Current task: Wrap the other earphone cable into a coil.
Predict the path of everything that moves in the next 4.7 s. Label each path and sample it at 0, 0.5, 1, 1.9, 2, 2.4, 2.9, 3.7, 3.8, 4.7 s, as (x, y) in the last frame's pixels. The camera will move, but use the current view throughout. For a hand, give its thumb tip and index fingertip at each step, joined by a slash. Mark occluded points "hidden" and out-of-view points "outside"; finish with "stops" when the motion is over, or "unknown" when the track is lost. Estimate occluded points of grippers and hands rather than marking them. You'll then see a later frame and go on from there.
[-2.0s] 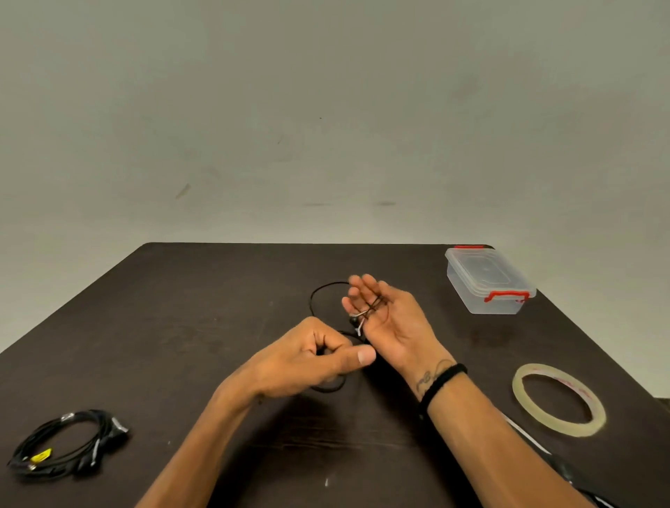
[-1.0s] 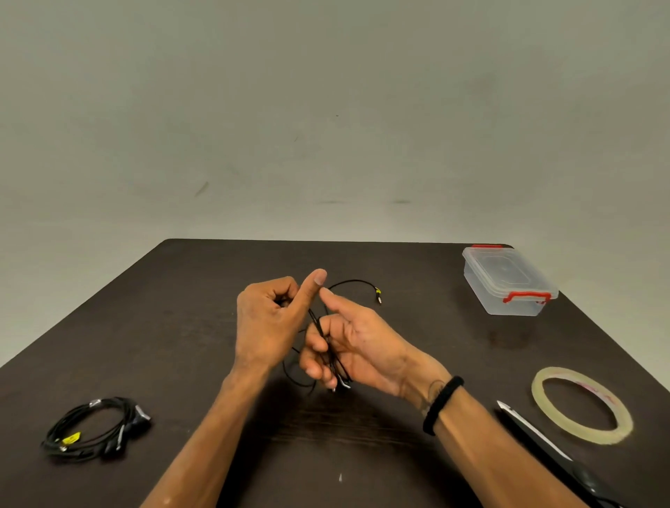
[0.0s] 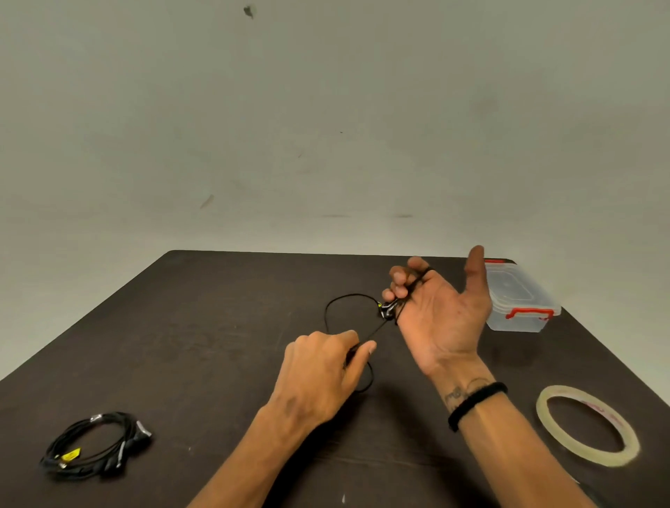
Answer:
black earphone cable with yellow tag: (385, 312) (364, 330) (342, 337) (391, 311) (393, 311) (376, 322) (340, 350) (371, 313) (378, 311) (346, 352)
left hand: (373, 340)/(340, 365) (359, 318)/(331, 341) (315, 286)/(288, 326) (385, 339)/(367, 371) (391, 346)/(364, 374) (363, 309)/(346, 341) (330, 289)/(319, 323) (355, 330)/(354, 363) (369, 335)/(349, 368) (341, 305)/(315, 335)
right hand: (475, 249)/(413, 266) (380, 271)/(344, 333) (360, 270)/(360, 345) (469, 255)/(392, 268) (464, 254)/(389, 270) (404, 263)/(344, 307) (354, 281)/(333, 365) (452, 258)/(371, 274) (457, 258)/(377, 273) (361, 282)/(337, 369)

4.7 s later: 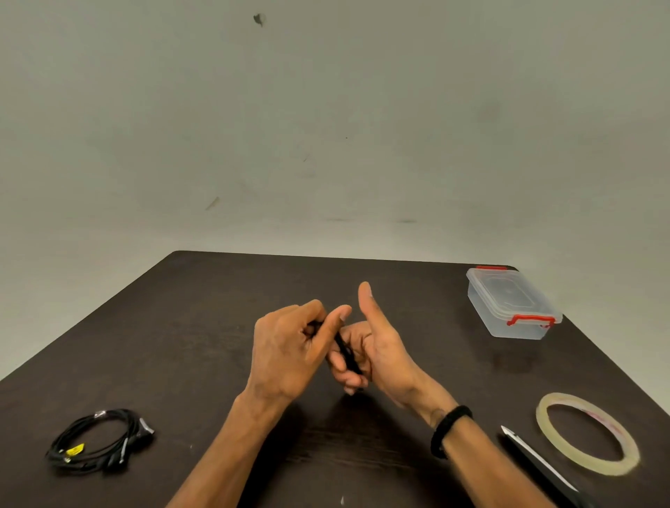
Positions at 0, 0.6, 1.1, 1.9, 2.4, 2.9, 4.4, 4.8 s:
black earphone cable with yellow tag: (347, 354) (357, 340) (390, 314) (343, 353) (338, 348) (369, 322) (361, 341) (361, 341)
left hand: (343, 307)/(317, 337) (341, 330)/(336, 353) (381, 336)/(358, 370) (318, 290)/(300, 331) (322, 287)/(312, 332) (345, 303)/(363, 310) (354, 319)/(368, 325) (358, 315)/(370, 341)
right hand: (363, 285)/(338, 370) (417, 262)/(360, 316) (464, 263)/(373, 284) (355, 290)/(327, 373) (390, 263)/(372, 337) (444, 264)/(420, 322) (391, 274)/(403, 332) (377, 282)/(391, 333)

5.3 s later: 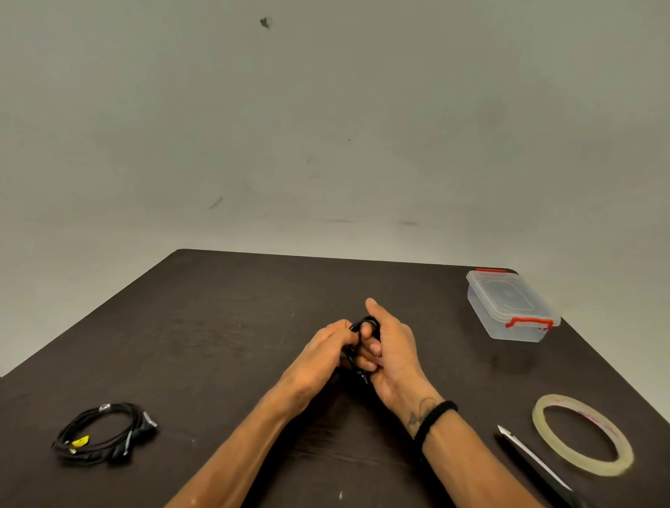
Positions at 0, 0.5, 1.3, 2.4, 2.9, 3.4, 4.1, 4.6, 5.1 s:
black earphone cable with yellow tag: (359, 349) (362, 346) (340, 339) (343, 336) (346, 332) (351, 339) (349, 332) (354, 325) (327, 336)
left hand: (358, 333)/(368, 347) (353, 329)/(352, 347) (329, 319)/(335, 334) (335, 320)/(345, 318) (341, 325)/(349, 322) (339, 332)/(355, 331) (331, 324)/(338, 311) (314, 304)/(328, 307) (311, 304)/(324, 302)
right hand: (366, 302)/(363, 336) (375, 294)/(368, 334) (350, 320)/(346, 321) (351, 318)/(340, 319) (355, 315)/(347, 318) (353, 322)/(349, 323) (360, 315)/(354, 319) (367, 307)/(360, 301) (334, 333)/(337, 343)

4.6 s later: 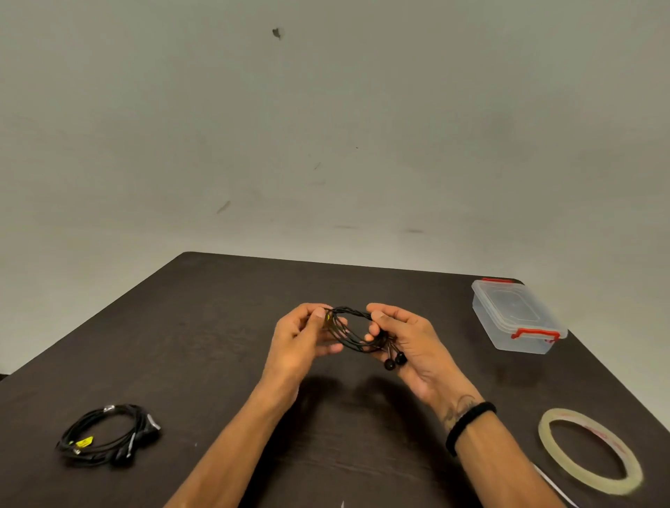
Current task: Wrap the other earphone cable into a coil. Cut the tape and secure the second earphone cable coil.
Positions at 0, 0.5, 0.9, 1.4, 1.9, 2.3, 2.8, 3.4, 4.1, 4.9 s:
black earphone cable with yellow tag: (359, 332) (331, 343) (322, 379) (343, 382) stops
black scissors: (556, 489) (556, 489) (556, 489) (556, 489) (556, 489) (556, 489) (556, 489) outside outside outside
left hand: (319, 311)/(333, 313) (316, 311)/(329, 309) (325, 330)/(338, 336) (337, 347)/(340, 345) (330, 337)/(341, 336) (333, 313)/(333, 323) (524, 433)/(516, 416) (561, 459)/(549, 447) (538, 468)/(552, 460) (498, 417)/(496, 415)
right hand: (372, 314)/(364, 308) (339, 340)/(341, 350) (334, 358)/(335, 365) (356, 359)/(361, 365) (358, 333)/(365, 346) (372, 331)/(375, 344) outside outside outside (647, 477)/(665, 469)

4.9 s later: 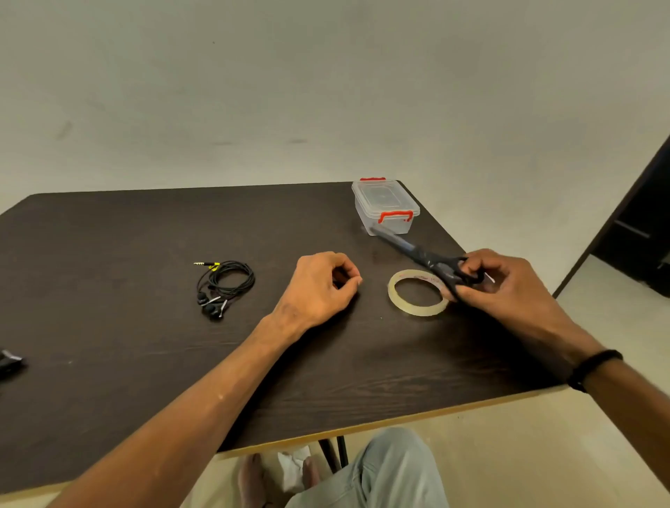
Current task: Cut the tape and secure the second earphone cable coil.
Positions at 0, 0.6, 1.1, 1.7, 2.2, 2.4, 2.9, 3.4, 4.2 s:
black scissors: (437, 263) (427, 322) (403, 311) (421, 345) (411, 328) stops
small piece of clear tape: hidden hidden (367, 282) (352, 256) (346, 255) (320, 247) (245, 240) (243, 246) (230, 245)
left hand: (357, 280)/(356, 279) (360, 280)/(355, 283) (358, 281)/(354, 286) (351, 257)/(346, 255) (340, 258)/(342, 258) (311, 252)/(318, 250) (243, 239)/(253, 232) (237, 251)/(236, 244) (223, 246)/(219, 244)
right hand: (448, 292)/(457, 283) (441, 306)/(465, 399) (415, 292)/(431, 379) (411, 363)/(476, 386) (419, 315)/(434, 304) (339, 269)/(341, 259) (248, 240)/(257, 232) (252, 246)/(255, 235) (243, 246)/(241, 245)

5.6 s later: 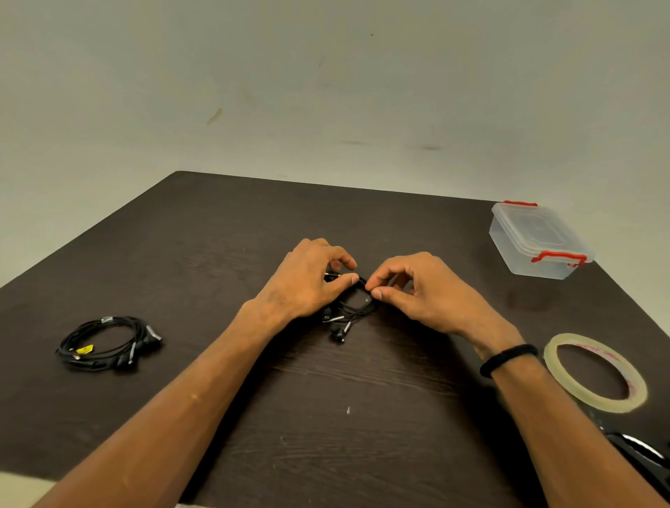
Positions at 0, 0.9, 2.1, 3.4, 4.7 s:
black earphone cable with yellow tag: (349, 305) (348, 303) (340, 306) (391, 267) (390, 256)
small piece of clear tape: (367, 297) hidden (368, 294) (395, 240) (385, 226)
left hand: (358, 275)/(356, 265) (357, 276)/(351, 275) (366, 295)/(371, 285) (384, 247)/(376, 241) (383, 224)/(385, 230)
right hand: (373, 292)/(368, 293) (381, 305)/(366, 298) (395, 273)/(390, 271) (390, 247)/(404, 235) (390, 246)/(400, 235)

